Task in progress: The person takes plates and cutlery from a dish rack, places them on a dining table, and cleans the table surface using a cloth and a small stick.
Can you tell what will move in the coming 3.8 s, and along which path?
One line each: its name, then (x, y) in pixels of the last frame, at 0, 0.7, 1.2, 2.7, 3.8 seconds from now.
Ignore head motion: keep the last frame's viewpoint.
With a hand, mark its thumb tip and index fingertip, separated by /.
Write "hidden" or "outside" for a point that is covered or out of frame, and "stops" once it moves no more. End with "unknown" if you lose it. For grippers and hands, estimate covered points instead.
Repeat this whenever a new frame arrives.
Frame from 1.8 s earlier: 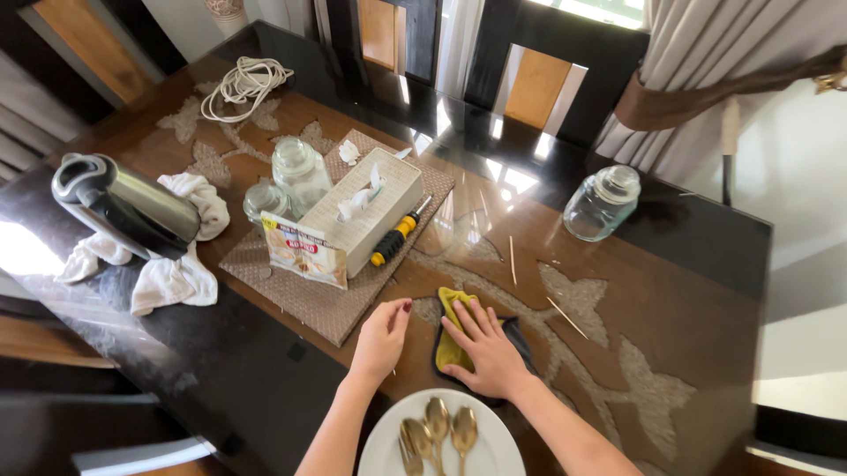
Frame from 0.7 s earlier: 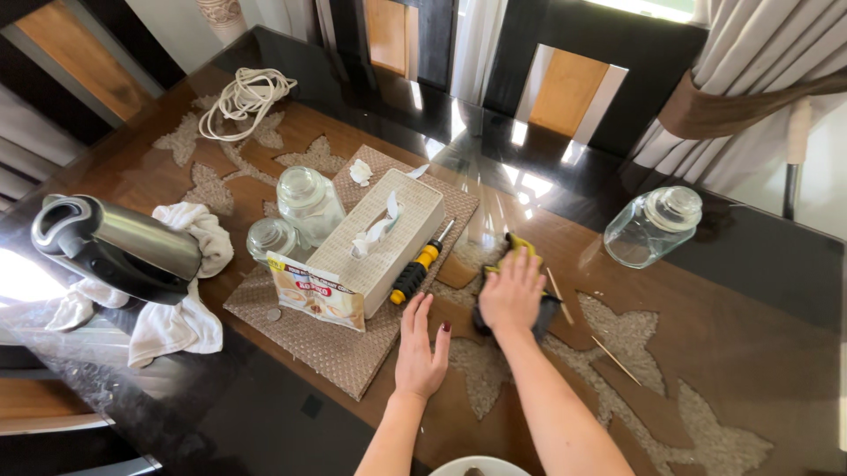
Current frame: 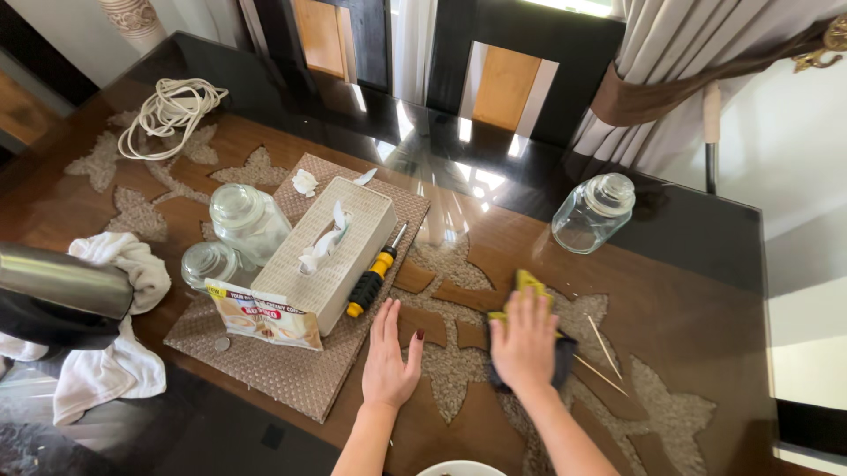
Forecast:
yellow and dark grey cloth: (532, 331) (463, 245) (518, 279) (560, 351) (560, 351)
clear glass jar with lid: (592, 214) (592, 214) (592, 214) (580, 219) (391, 334)
left hand: (419, 336)/(394, 301) (416, 332)/(395, 297) (411, 337)/(390, 302) (409, 338)/(387, 311) (415, 386)/(345, 336)
right hand: (492, 315)/(518, 286) (441, 234)/(451, 210) (496, 263)/(519, 243) (559, 219)/(610, 194) (378, 368)/(390, 308)

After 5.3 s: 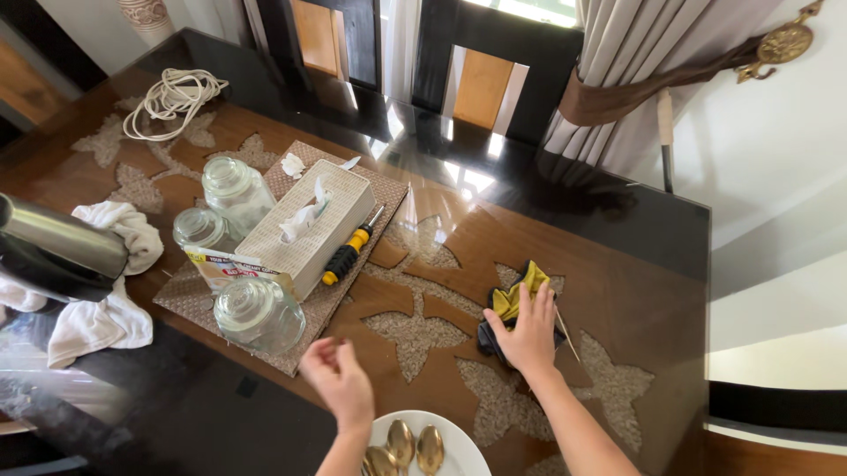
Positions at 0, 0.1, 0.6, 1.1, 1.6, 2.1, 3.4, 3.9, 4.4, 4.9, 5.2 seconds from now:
yellow and dark grey cloth: (520, 308) (507, 304) (417, 247) (412, 208) (513, 226) (523, 301) (480, 278) (575, 240) (560, 305) (505, 344) (604, 341)
left hand: (341, 344)/(323, 345) (361, 329)/(352, 322) (393, 273)/(382, 252) (393, 272)/(378, 242) (388, 270)/(374, 240) (376, 279)/(365, 258) (464, 312)/(462, 300) (471, 307)/(464, 292) (476, 311)/(470, 297) stops
right hand: (489, 314)/(523, 284) (473, 310)/(511, 277) (392, 268)/(407, 232) (397, 211)/(405, 187) (499, 216)/(519, 199) (509, 297)/(535, 283) (466, 303)/(465, 275) (551, 241)/(563, 220) (533, 301)/(566, 290) (517, 352)/(511, 326) (583, 338)/(608, 323)

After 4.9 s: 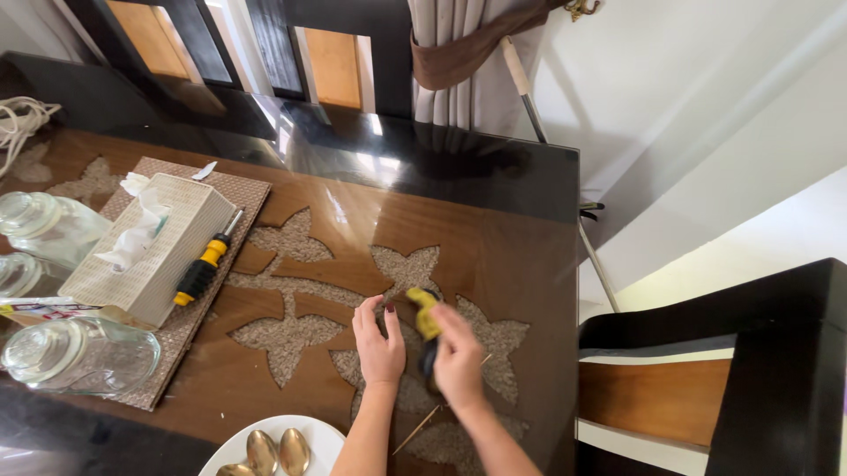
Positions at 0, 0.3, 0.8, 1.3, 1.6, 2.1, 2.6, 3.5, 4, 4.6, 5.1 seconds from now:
yellow and dark grey cloth: (430, 331) (530, 298) (545, 242) (497, 237) (429, 309) (443, 343) (506, 305) (395, 426) outside outside outside
stack of white plates with gold cutlery: (274, 456) (274, 456) (274, 456) (274, 456) (274, 456) (274, 456) (274, 456) (274, 456) (274, 456) (315, 470) outside
left hand: (390, 309)/(380, 297) (392, 308)/(381, 297) (387, 303)/(376, 293) (390, 301)/(377, 290) (387, 302)/(378, 291) (366, 315)/(367, 304) (343, 360)/(342, 341) (220, 468)/(223, 446) (274, 452)/(240, 439) (252, 462)/(231, 443) (215, 463)/(203, 432)
right hand: (443, 335)/(430, 310) (509, 302)/(529, 280) (523, 238)/(553, 222) (478, 253)/(483, 228) (421, 346)/(406, 317) (455, 334)/(440, 310) (488, 321)/(509, 290) (411, 409)/(377, 407) (491, 474)/(464, 474) (425, 415)/(424, 383) (378, 414)/(373, 396)

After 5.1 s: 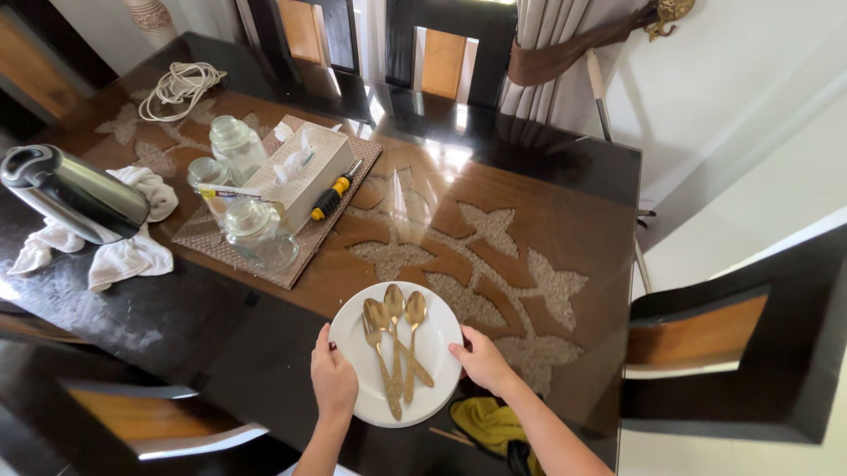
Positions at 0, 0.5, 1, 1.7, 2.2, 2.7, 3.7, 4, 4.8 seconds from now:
yellow and dark grey cloth: (496, 430) (496, 430) (496, 430) (496, 430) (496, 430) (515, 347) (584, 334) (580, 334) (390, 250)
stack of white plates with gold cutlery: (394, 353) (456, 305) (506, 285) (509, 283) (528, 239) stops
thin wooden stick: (447, 435) (447, 435) (447, 435) (447, 435) (447, 435) (447, 435) (540, 358) (510, 333) (305, 295)
thin wooden stick: (454, 438) (454, 438) (454, 438) (454, 438) (454, 438) (454, 438) (545, 357) (516, 330) (311, 288)
left hand: (333, 347)/(326, 326) (401, 303)/(391, 282) (463, 270)/(446, 255) (469, 276)/(450, 264) (460, 308)/(451, 291) (425, 319)/(423, 307) (519, 357)/(521, 348) (491, 342)/(494, 336) (317, 313)/(321, 303)
right hand: (450, 345)/(445, 334) (509, 298)/(505, 283) (560, 279)/(557, 265) (553, 278)/(567, 260) (500, 332)/(497, 300) (514, 374)/(493, 337) (569, 351)/(582, 323) (556, 346)/(585, 323) (377, 275)/(402, 249)

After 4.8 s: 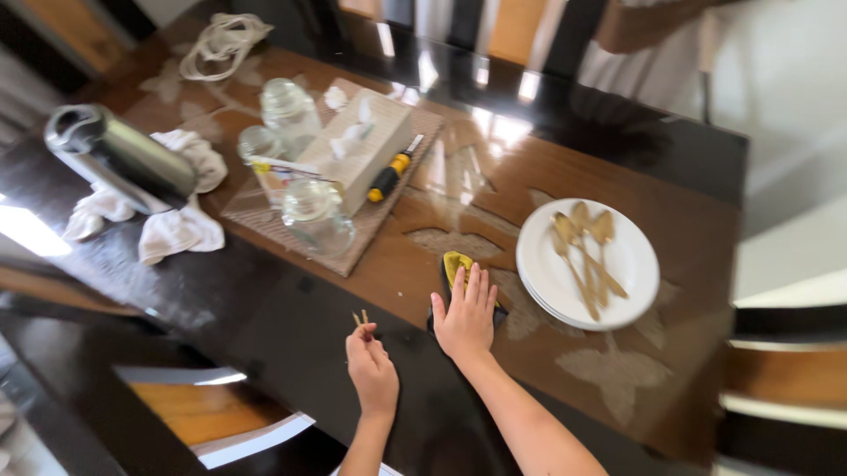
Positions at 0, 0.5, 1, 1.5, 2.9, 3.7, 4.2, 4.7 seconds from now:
yellow and dark grey cloth: (462, 284) (397, 235) (363, 224) (345, 312) outside (376, 345) (322, 318) (376, 426)
thin wooden stick: (357, 321) (329, 301) (309, 297) hidden (481, 423) (310, 373) (321, 377) (331, 380)
thin wooden stick: (365, 319) (337, 299) (318, 296) hidden (487, 422) (316, 371) (327, 375) (335, 378)
left hand: (369, 339)/(372, 327) (366, 336)/(369, 324) (377, 334)/(381, 323) (379, 335)/(379, 329) (445, 376)/(453, 376) (359, 351)/(361, 333) (361, 361)/(339, 334) (368, 371)/(349, 341)
right hand: (435, 297)/(465, 268) (401, 249)/(420, 221) (384, 249)/(406, 212) (388, 338)/(376, 306) (634, 453)/(676, 441) (376, 344)/(398, 307) (326, 347)/(341, 296) (379, 418)/(362, 393)

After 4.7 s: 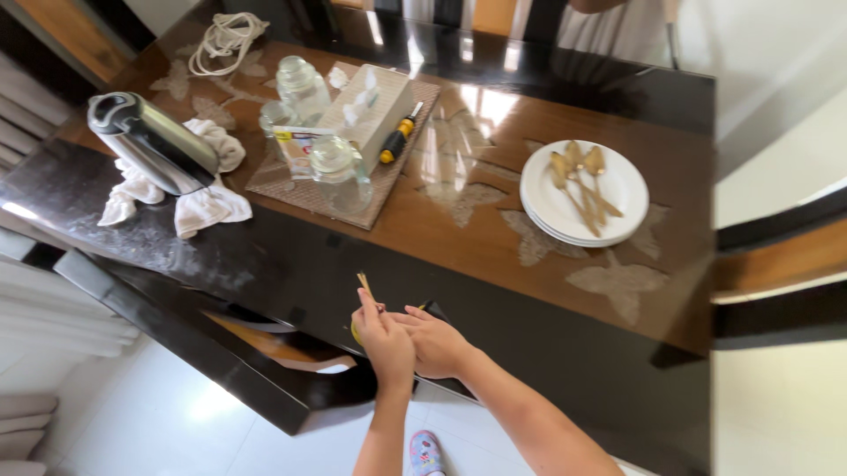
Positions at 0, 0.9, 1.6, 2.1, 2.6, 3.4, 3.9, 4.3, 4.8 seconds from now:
yellow and dark grey cloth: (404, 325) (617, 370) (671, 353) (675, 366) (536, 321) (342, 280) (353, 332) (468, 345) (594, 355)
thin wooden stick: (361, 282) (438, 323) (447, 329) (444, 328) (404, 304) (375, 271) (377, 286) (411, 302) (435, 312)
thin wooden stick: (365, 280) (442, 322) (450, 328) (445, 326) (411, 302) (378, 272) (380, 287) (413, 303) (438, 312)
left hand: (384, 314)/(363, 288) (456, 354)/(439, 328) (460, 360)/(448, 334) (451, 352)/(436, 324) (415, 336)/(414, 308) (401, 303)/(395, 275) (406, 313)/(397, 286) (438, 327)/(430, 301) (461, 335)/(452, 311)
right hand: (397, 357)/(379, 336) (626, 383)/(612, 367) (682, 360)/(682, 333) (660, 377)/(676, 349) (498, 339)/(535, 308) (327, 318)/(335, 273) (365, 345)/(344, 335) (458, 379)/(437, 367) (606, 381)/(586, 355)

